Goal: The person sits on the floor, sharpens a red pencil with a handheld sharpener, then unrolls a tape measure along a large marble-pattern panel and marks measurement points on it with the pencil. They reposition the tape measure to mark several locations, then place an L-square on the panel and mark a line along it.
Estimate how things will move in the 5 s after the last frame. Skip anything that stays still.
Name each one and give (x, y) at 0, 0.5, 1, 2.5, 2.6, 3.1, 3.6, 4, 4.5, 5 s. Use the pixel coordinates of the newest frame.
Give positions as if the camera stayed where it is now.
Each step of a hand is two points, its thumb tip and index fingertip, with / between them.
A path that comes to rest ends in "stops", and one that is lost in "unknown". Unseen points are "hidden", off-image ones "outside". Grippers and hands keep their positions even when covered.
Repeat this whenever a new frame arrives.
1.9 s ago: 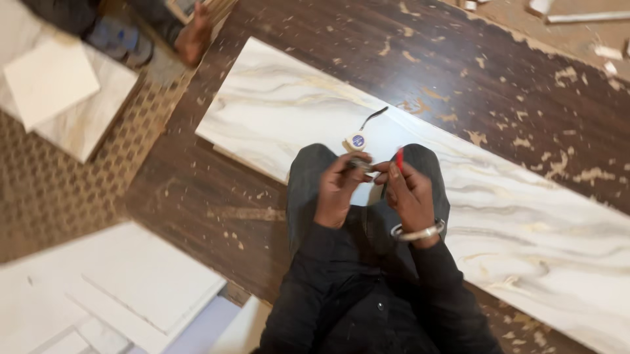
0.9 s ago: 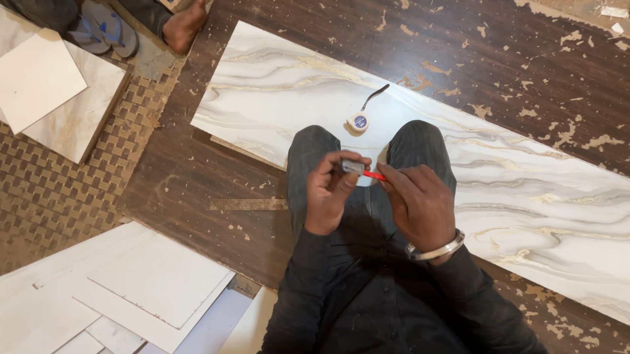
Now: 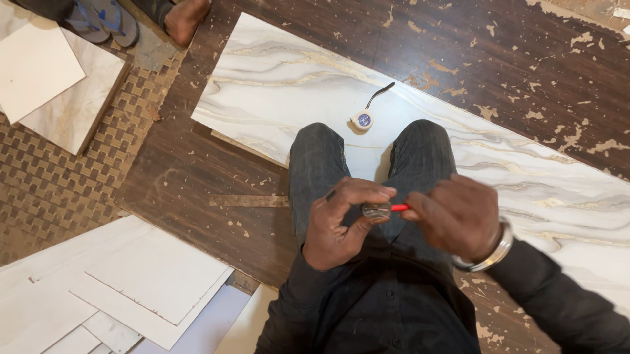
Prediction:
red pencil: (404, 207) (404, 197) (399, 198) (393, 202) (400, 194) (393, 195) (373, 201) (351, 180) (345, 198) (364, 219)
small dark pencil sharpener: (376, 209) (378, 197) (369, 198) (374, 205) (368, 197) (371, 198) (355, 203) (168, 214) (266, 227) (323, 229)
left hand: (388, 217)/(382, 195) (387, 208)/(381, 184) (381, 208)/(374, 186) (371, 204)/(376, 189) (372, 205)/(374, 186) (366, 200)/(372, 184) (344, 202)/(351, 190) (199, 221)/(186, 200) (275, 236)/(263, 220) (336, 239)/(320, 216)
right hand: (399, 210)/(409, 198) (406, 199)/(411, 180) (401, 198)/(407, 178) (398, 206)/(396, 217) (398, 204)/(395, 195) (395, 196)/(394, 201) (373, 196)/(382, 214) (360, 179)/(366, 197) (342, 212)/(337, 200) (367, 231)/(362, 210)

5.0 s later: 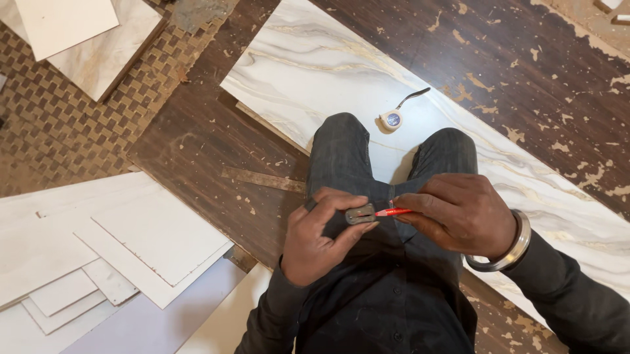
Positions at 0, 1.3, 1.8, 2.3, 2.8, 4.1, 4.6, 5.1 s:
red pencil: (400, 211) (408, 216) (413, 211) (419, 205) (448, 188) (418, 214) (419, 214) (399, 219)
small dark pencil sharpener: (360, 213) (397, 219) (401, 212) (400, 207) (229, 171) (393, 216) (395, 214) (381, 222)
left hand: (371, 225)/(361, 199) (387, 216)/(401, 197) (394, 213)/(405, 197) (397, 210)/(404, 189) (239, 178)/(234, 159) (404, 227)/(396, 204) (400, 225)/(397, 204) (379, 220)/(380, 208)
right hand: (400, 223)/(401, 201) (414, 221)/(413, 223) (419, 216)/(425, 222) (422, 216)/(423, 206) (457, 197)/(448, 193) (420, 225)/(423, 207) (421, 229)/(419, 212) (406, 222)/(402, 228)

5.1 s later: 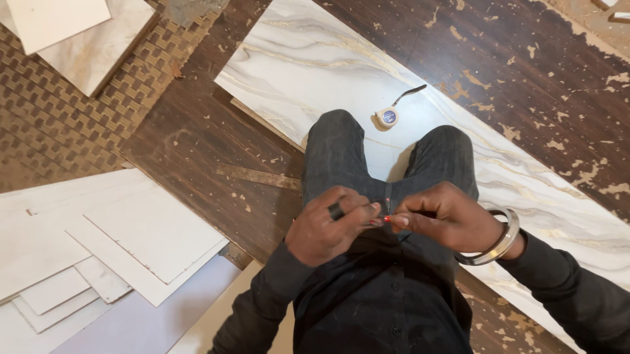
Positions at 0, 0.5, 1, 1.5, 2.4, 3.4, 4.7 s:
red pencil: (392, 218) (409, 206) (415, 206) (402, 203) (404, 218) (431, 192) (432, 198)
small dark pencil sharpener: (374, 221) (164, 231) (239, 221) (341, 208) (372, 217) (208, 211) hidden
left hand: (372, 219)/(373, 207) (176, 212)/(167, 214) (315, 224)/(323, 221) (347, 218)/(339, 197) (378, 227)/(371, 205) (236, 210)/(225, 198) (289, 188)/(284, 168)
right hand: (399, 221)/(395, 227) (414, 214)/(408, 215) (413, 215)/(404, 206) (404, 212)/(391, 200) (401, 227)/(393, 212) (433, 200)/(429, 209) (431, 207)/(430, 203)

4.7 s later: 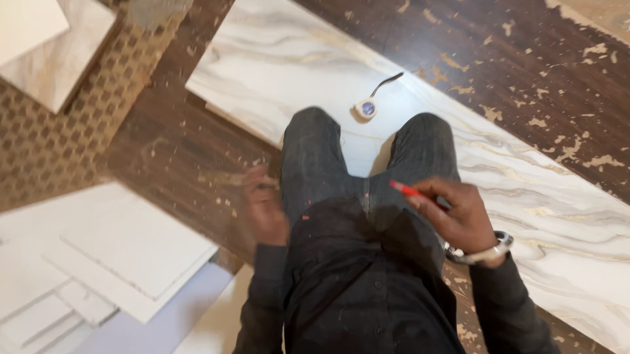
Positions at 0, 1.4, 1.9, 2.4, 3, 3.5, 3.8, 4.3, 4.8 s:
red pencil: (411, 192) (359, 106) (372, 88) (363, 76) (368, 78) (383, 81) (394, 84) (393, 79) (397, 69)
white and yellow tape measure: (366, 109) (357, 100) (350, 90) (344, 73) (347, 68) (360, 59) (367, 54) (369, 68) (373, 60)
left hand: (268, 192)/(261, 172) (268, 180)/(255, 177) (342, 91)/(336, 82) (342, 83)/(341, 77) (351, 80)/(343, 88) (252, 2)/(257, 7) outside (334, 73)/(327, 48) (366, 89)/(371, 60)
right hand: (411, 201)/(410, 196) (363, 121)/(359, 102) (352, 116)/(360, 96) (346, 95)/(354, 80) (349, 97)/(355, 78) (366, 98)/(372, 85) (378, 97)/(383, 88) (375, 91)/(385, 87) (380, 80)/(390, 75)

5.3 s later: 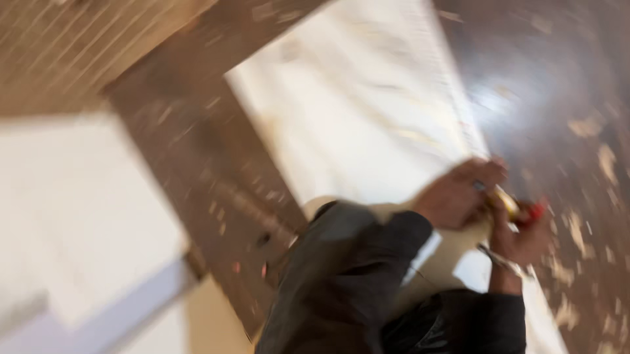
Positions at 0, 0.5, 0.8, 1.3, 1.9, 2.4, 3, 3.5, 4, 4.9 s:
red pencil: (534, 211) (537, 216) (606, 238) (583, 175) (527, 156) (538, 180) (510, 184) stops
white and yellow tape measure: (506, 204) (495, 219) (519, 226) (532, 235) stops
left hand: (476, 213)/(498, 174) (508, 201)/(515, 165) (505, 234)/(515, 186) (489, 254)/(499, 208) (472, 267)/(483, 232) (461, 269)/(474, 245) (472, 274)/(483, 246) (473, 260)/(479, 240) (475, 252)/(478, 240) (483, 262)/(489, 242)
right hand: (498, 193)/(519, 196) (502, 200)/(534, 189) (616, 226)/(566, 228) (603, 156)/(569, 121) (514, 138)/(493, 133) (516, 160)/(511, 157) (487, 167)/(489, 164) (492, 173)/(492, 171) (487, 170)/(490, 169) (486, 170)/(488, 168)

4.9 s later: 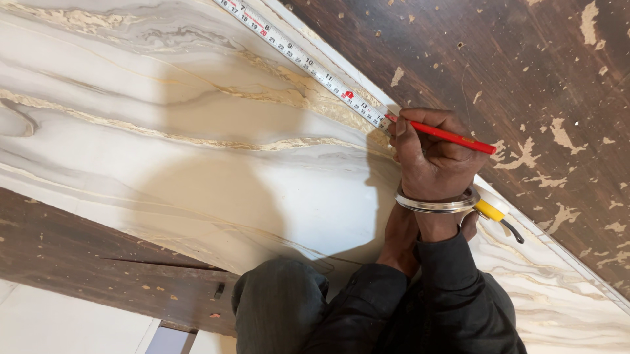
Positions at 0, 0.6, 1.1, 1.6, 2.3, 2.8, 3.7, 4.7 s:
red pencil: (443, 135) (445, 133) (446, 133) (445, 132) (454, 128) (553, 132) (521, 220) outside
white and yellow tape measure: (491, 207) (491, 207) (491, 207) (491, 207) (491, 207) (482, 210) (466, 215) outside
left hand: (450, 206)/(450, 177) (447, 204)/(451, 175) (446, 205)/(448, 176) (442, 206)/(447, 178) (436, 208)/(440, 175) (470, 197)/(465, 150) (446, 189)/(443, 149) outside
right hand: (408, 120)/(410, 114) (411, 121)/(413, 115) (413, 119)/(413, 114) (412, 121)/(412, 113) (422, 112)/(419, 109) (508, 108)/(504, 103) (497, 193)/(500, 176) outside

